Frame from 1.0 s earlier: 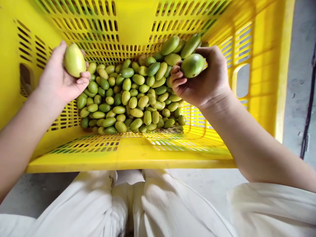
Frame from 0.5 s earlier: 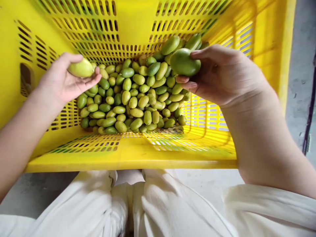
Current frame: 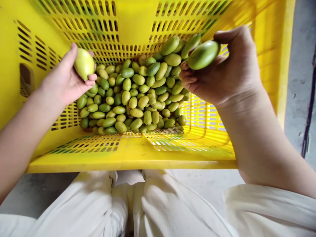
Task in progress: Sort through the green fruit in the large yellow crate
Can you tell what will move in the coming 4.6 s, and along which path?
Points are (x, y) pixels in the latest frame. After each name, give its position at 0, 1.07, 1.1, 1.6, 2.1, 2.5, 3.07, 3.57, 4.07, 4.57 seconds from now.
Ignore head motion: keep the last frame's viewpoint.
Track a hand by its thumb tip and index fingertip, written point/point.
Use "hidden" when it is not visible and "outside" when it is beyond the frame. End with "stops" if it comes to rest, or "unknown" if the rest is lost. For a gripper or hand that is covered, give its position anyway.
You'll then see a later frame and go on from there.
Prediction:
pale yellow-green mango: (84, 64) (75, 62) (75, 64) (76, 53) (26, 35) (62, 59) (96, 51) (108, 46) (107, 61) (109, 52)
dark green mango: (203, 55) (193, 60) (194, 61) (187, 64) (197, 61) (179, 62) (152, 59) (155, 47) (143, 64) (128, 51)
left hand: (70, 41)/(89, 53) (72, 45)/(74, 49) (75, 49)/(74, 50) (62, 35)/(78, 40) outside/(33, 26) (46, 36)/(60, 44) (88, 33)/(96, 39) (106, 29)/(113, 30) (110, 47)/(107, 43) (117, 47)/(110, 42)
right hand: (208, 36)/(200, 46) (199, 36)/(186, 52) (200, 40)/(187, 51) (194, 50)/(170, 49) (198, 30)/(187, 60) (177, 49)/(174, 59) (143, 52)/(155, 49) (151, 23)/(153, 33) (140, 52)/(138, 53) (119, 42)/(125, 44)

